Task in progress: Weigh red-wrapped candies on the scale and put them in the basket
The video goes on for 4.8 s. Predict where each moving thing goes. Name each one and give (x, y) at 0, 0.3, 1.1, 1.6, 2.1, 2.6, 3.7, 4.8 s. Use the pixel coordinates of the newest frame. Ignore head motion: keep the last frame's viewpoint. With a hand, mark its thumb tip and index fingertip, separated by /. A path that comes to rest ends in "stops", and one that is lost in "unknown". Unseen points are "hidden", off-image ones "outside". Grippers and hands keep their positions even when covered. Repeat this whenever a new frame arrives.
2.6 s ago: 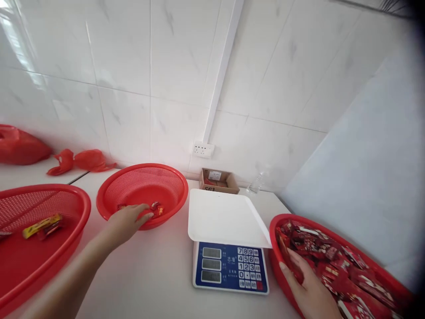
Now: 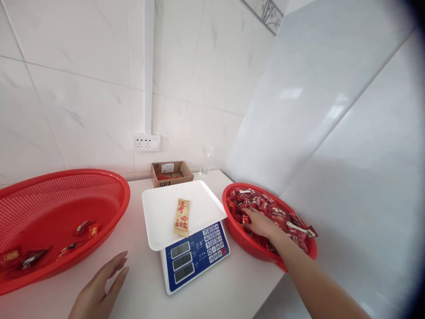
long gold packet with red characters: (182, 216) (182, 216) (182, 216) (182, 216) (182, 216) (182, 216) (174, 201) (180, 208)
dark brown and red candy: hidden hidden (251, 198) (196, 208) (164, 230) (164, 230) (165, 209) (172, 209)
flat red packet with white lettering: hidden (247, 210) (243, 201) (206, 210) (193, 205) (191, 215) (194, 203) (193, 204)
small dark red candy: hidden hidden hidden (206, 218) (203, 207) (197, 208) hidden (194, 211)
left hand: (124, 269)/(124, 257) (124, 270)/(125, 258) (125, 273)/(127, 261) (126, 273)/(131, 261) (126, 273)/(132, 261) (125, 273)/(132, 261) (125, 274)/(133, 261) (129, 276)/(134, 264)
right hand: (245, 223)/(241, 210) (247, 213)/(241, 207) (246, 201)/(245, 195) (202, 208)/(199, 197) (197, 200)/(197, 190) (196, 198)/(192, 194) (167, 209)/(166, 202) (245, 214)/(240, 206)

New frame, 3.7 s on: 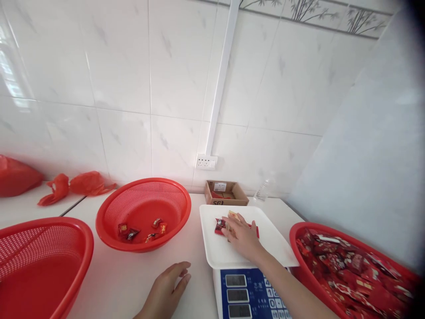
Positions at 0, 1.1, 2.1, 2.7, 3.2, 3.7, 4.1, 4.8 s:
long gold packet with red characters: (231, 222) (241, 233) stops
small red candy with yellow print: hidden hidden (325, 246) (241, 235) stops
red and white candy packet: hidden hidden (340, 246) (247, 224) (252, 222) (321, 243) (340, 268) hidden
left hand: (187, 276)/(192, 267) (189, 279)/(192, 271) (190, 279)/(193, 270) (190, 280)/(195, 272) stops
right hand: (224, 228)/(221, 220) (334, 272)/(321, 256) (326, 242)/(323, 236) (244, 226)/(240, 220) (250, 221)/(248, 216) (317, 237)/(316, 233) (338, 260)/(338, 260) (325, 252)/(327, 262)

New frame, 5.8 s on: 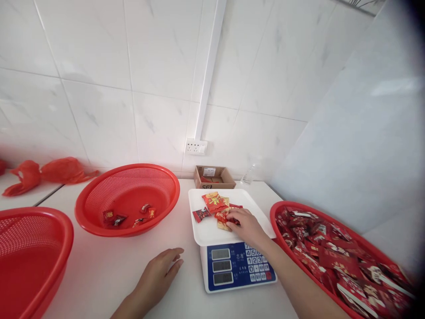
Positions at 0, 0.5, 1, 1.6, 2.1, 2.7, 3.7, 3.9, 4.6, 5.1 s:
long gold packet with red characters: (223, 220) (223, 220) (223, 220) (230, 205) hidden hidden (243, 216) stops
dark brown and red candy: (201, 214) (201, 214) (201, 214) (200, 214) (217, 228) (226, 226) stops
flat red packet with white lettering: (236, 208) (236, 208) (236, 208) (236, 208) (244, 211) stops
small dark red candy: (233, 219) (235, 221) (247, 223) (247, 223) (247, 223) (247, 223) (247, 223) (247, 223) (259, 220) (313, 238)
small red candy with yellow print: (222, 216) (223, 217) (224, 218) (227, 220) (230, 221) hidden (235, 213) stops
right hand: (227, 222)/(225, 217) (229, 218)/(226, 219) (272, 223)/(271, 217) (201, 220)/(203, 205) (223, 229)/(216, 209) (221, 228)/(218, 208) (274, 239)/(270, 229) (267, 237)/(262, 228) (257, 222)/(249, 211) (302, 230)/(297, 235)

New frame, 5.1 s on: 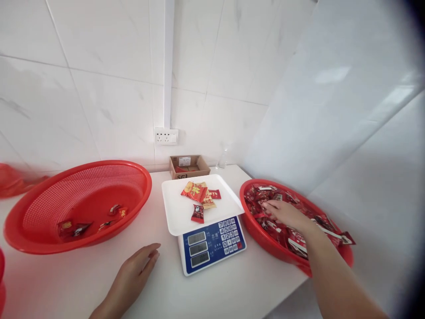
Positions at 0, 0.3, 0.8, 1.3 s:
small red and orange candy: hidden hidden (250, 188) (207, 199)
right hand: (263, 203)/(260, 207) (248, 205)/(246, 207) (251, 190)/(248, 190) (201, 208)/(202, 190)

